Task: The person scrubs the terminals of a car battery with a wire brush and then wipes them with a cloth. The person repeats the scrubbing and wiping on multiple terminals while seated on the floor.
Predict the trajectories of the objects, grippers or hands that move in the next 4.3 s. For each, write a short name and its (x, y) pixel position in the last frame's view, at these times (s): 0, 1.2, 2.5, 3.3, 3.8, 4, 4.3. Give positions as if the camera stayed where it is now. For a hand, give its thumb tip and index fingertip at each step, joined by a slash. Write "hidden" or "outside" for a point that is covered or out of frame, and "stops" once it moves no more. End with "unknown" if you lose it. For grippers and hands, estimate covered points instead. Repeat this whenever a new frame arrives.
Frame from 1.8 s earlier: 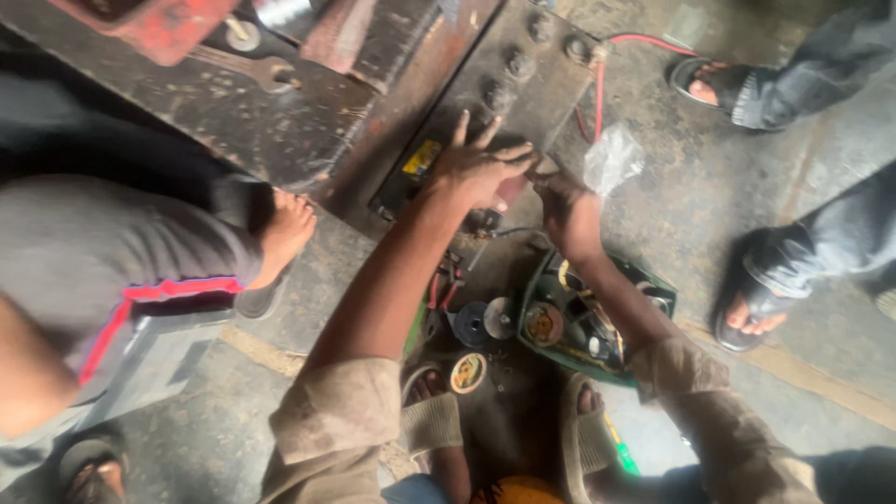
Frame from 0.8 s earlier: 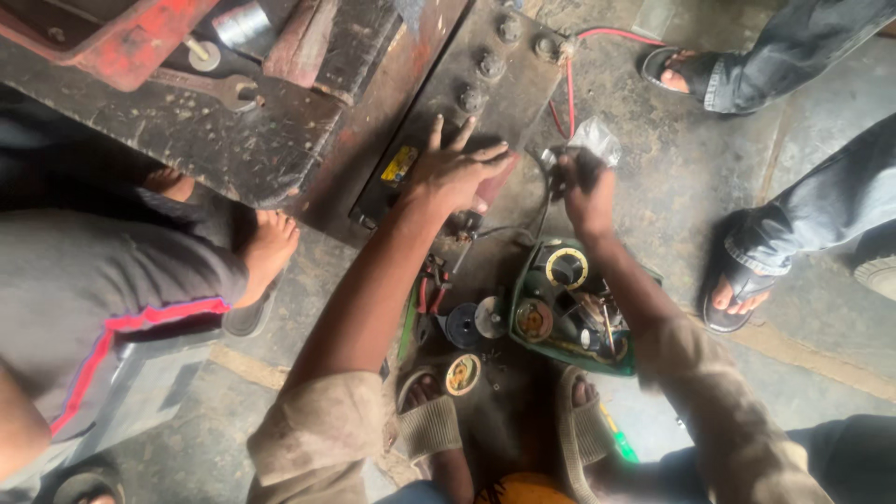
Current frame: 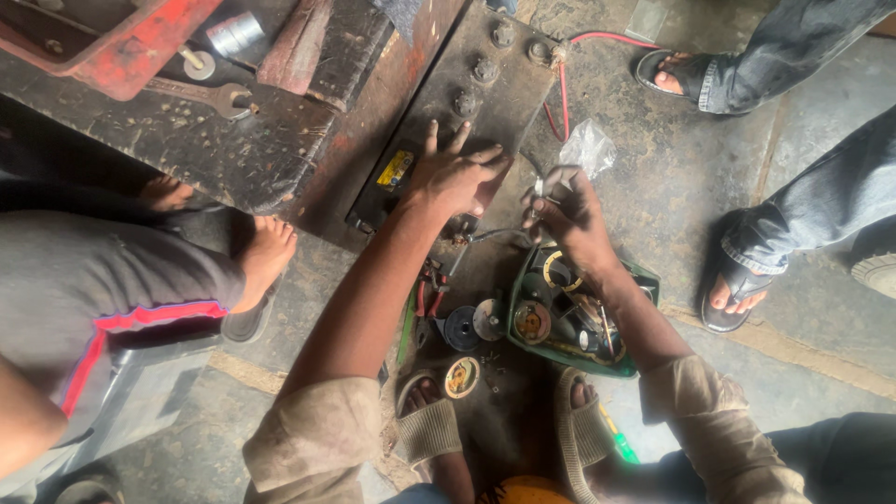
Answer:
right hand: (538, 203)/(544, 184) (513, 211)/(508, 201) (504, 222)/(508, 208) (509, 201)/(505, 194) (513, 201)/(509, 200) (513, 198)/(505, 198) (521, 200)/(520, 201)

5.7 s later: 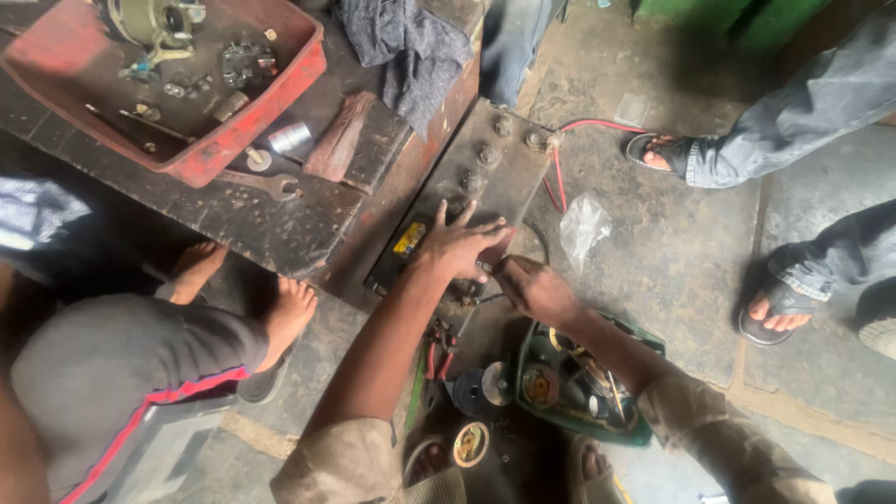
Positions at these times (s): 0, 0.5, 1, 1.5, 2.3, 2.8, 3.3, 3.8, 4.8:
small metal contact strip: (486, 266) (497, 262) (508, 258) (519, 254) (499, 289) (502, 275) (504, 262) (506, 248) hidden
right hand: (509, 273)/(506, 263) (510, 284)/(506, 272) (523, 283)/(519, 280) (537, 261)/(530, 261) (511, 285)/(505, 270) (516, 276)/(511, 266) (514, 270)/(508, 262) (510, 270)/(507, 259) (516, 261)/(510, 257)

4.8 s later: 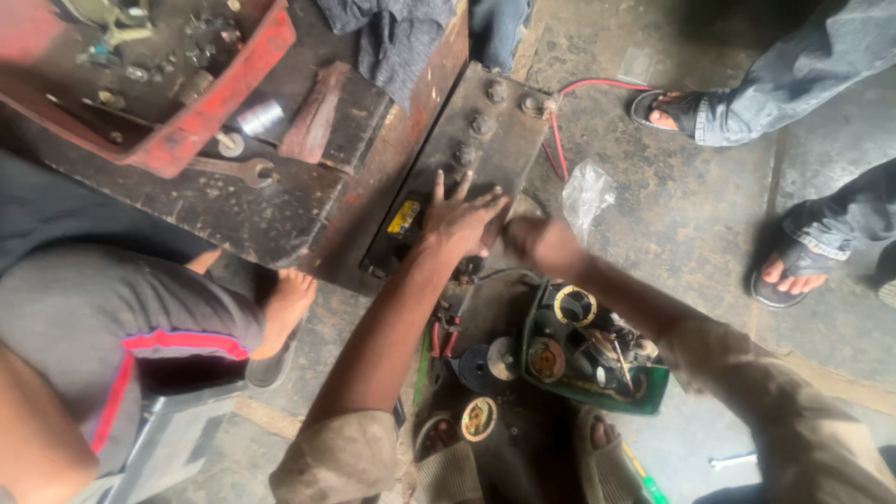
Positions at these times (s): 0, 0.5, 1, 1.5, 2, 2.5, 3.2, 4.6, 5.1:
reddish sandpaper piece: (491, 231) (494, 225) (492, 227) (492, 230) (495, 222) (493, 207) hidden (525, 369) (514, 389)
small metal contact strip: hidden hidden (510, 222) (505, 220) (525, 195) (604, 298) (582, 378) hidden hidden
round yellow-patterned cap: (479, 419) (479, 419) (479, 419) (479, 419) (479, 419) (479, 419) (479, 419) (449, 401) (449, 399)
left hand: (485, 260)/(507, 194) (485, 260)/(509, 194) (483, 260)/(505, 194) (485, 259)/(505, 195) (482, 259)/(505, 194) (498, 224)/(499, 194) (586, 386)/(573, 371) (486, 376)/(478, 373) (502, 391)/(502, 394)
right hand: (518, 232)/(511, 229) (510, 241)/(512, 238) (524, 235)/(528, 225) (517, 236)/(518, 231) (532, 218)/(534, 205) (613, 316)/(607, 318) (589, 378)/(581, 373) (525, 383)/(522, 373) (511, 406)/(507, 391)

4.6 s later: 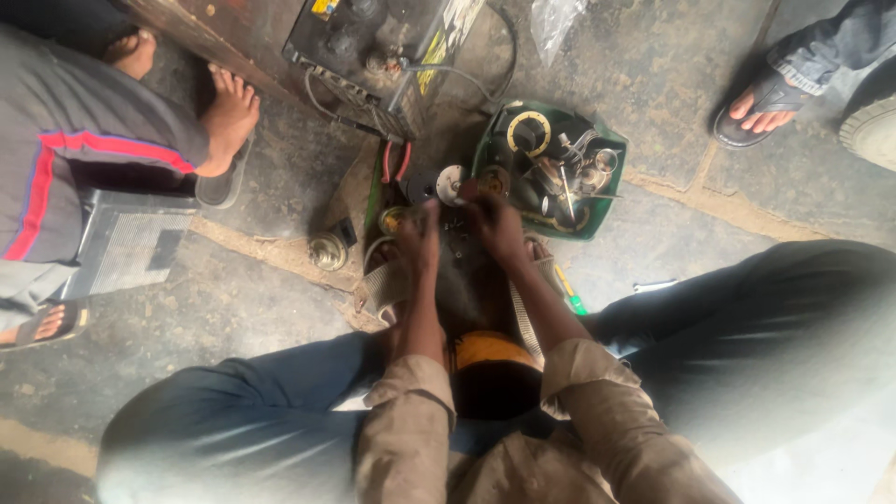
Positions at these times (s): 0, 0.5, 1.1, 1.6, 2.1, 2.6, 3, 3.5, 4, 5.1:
reddish sandpaper piece: (469, 190) (459, 212) (425, 205) (397, 96) (417, 57) (436, 18) (437, 26) (434, 31) (437, 25) (444, 31)
left hand: (434, 201)/(428, 201) (450, 218)/(452, 224) (428, 200)/(426, 199) (397, 106)/(388, 92) outside (440, 33)/outside (436, 41)/outside (433, 52)/(436, 1) (430, 61)/outside (434, 62)/(439, 2)
right hand: (468, 203)/(467, 195) (455, 227)/(452, 214) (449, 207)/(454, 199) (428, 226)/(430, 209) (502, 122)/(484, 115) outside (442, 3)/outside (467, 24)/outside (455, 23)/outside (457, 18)/outside

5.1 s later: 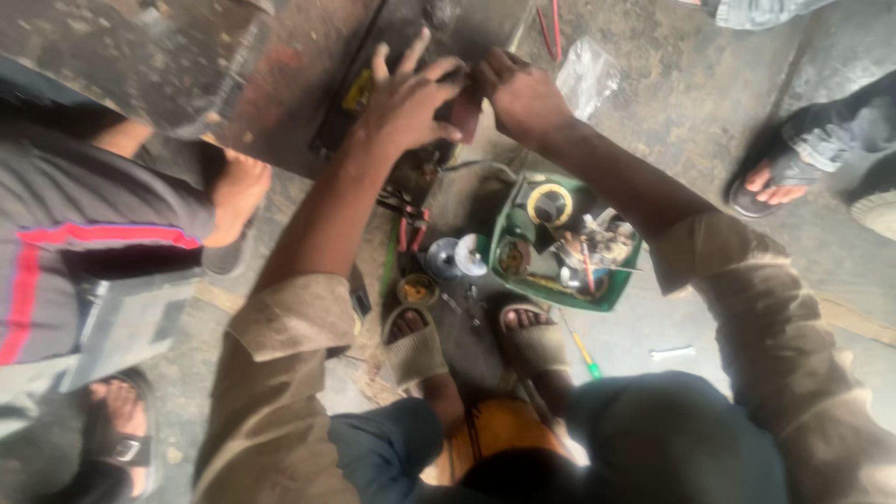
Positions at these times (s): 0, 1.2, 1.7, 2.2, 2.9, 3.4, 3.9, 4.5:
reddish sandpaper piece: (466, 112) (471, 103) (467, 111) (468, 114) (468, 108) (473, 106) (472, 91) (476, 73)
small metal contact piece: hidden (494, 87) (495, 91) (495, 95) (500, 94) hidden hidden (602, 139)
left hand: (455, 142)/(462, 84) (459, 143)/(467, 79) (459, 144)/(468, 83) (462, 143)/(468, 78) (462, 142)/(470, 78) (461, 143)/(473, 79) (463, 140)/(473, 72) (482, 133)/(466, 89)
right hand: (483, 107)/(462, 75) (498, 86)/(487, 72) (475, 104)/(467, 90) (468, 111)/(465, 92) (483, 116)/(494, 104) (480, 120)/(485, 111) (457, 105)/(449, 94) (610, 146)/(592, 144)

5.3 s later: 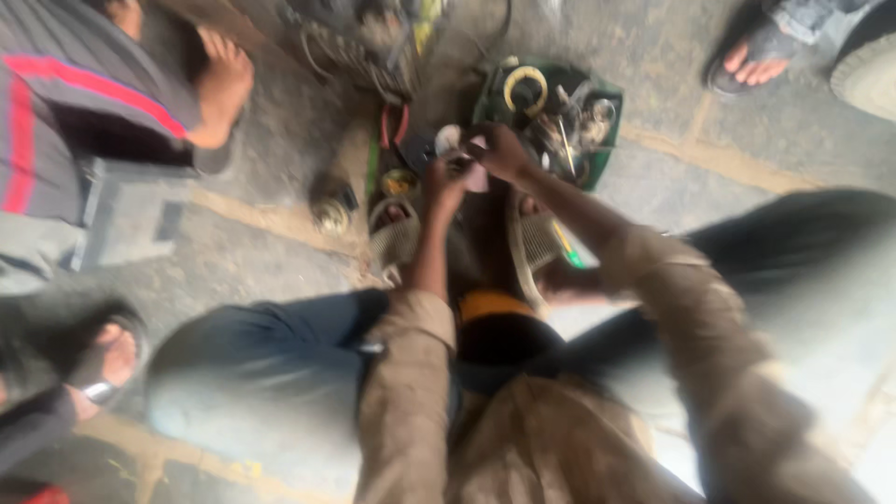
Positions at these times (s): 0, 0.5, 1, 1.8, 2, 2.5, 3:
reddish sandpaper piece: (476, 172) hidden hidden (477, 181) (461, 148) (479, 108) hidden
silver metal disc: (448, 141) (448, 141) (448, 141) (432, 154) (431, 147) (463, 115) hidden
left hand: (484, 149)/(480, 141) (378, 186)/(375, 184) (446, 148)/(428, 116) (433, 139)/(425, 128) (426, 117)/(441, 116) (450, 80)/(485, 73) (500, 96)/(509, 88)
right hand: (447, 139)/(446, 131) (458, 216)/(457, 200) (452, 197)/(450, 178) (461, 151)/(485, 109) (450, 110)/(443, 101) (482, 123)/(473, 113) (507, 112)/(492, 143)

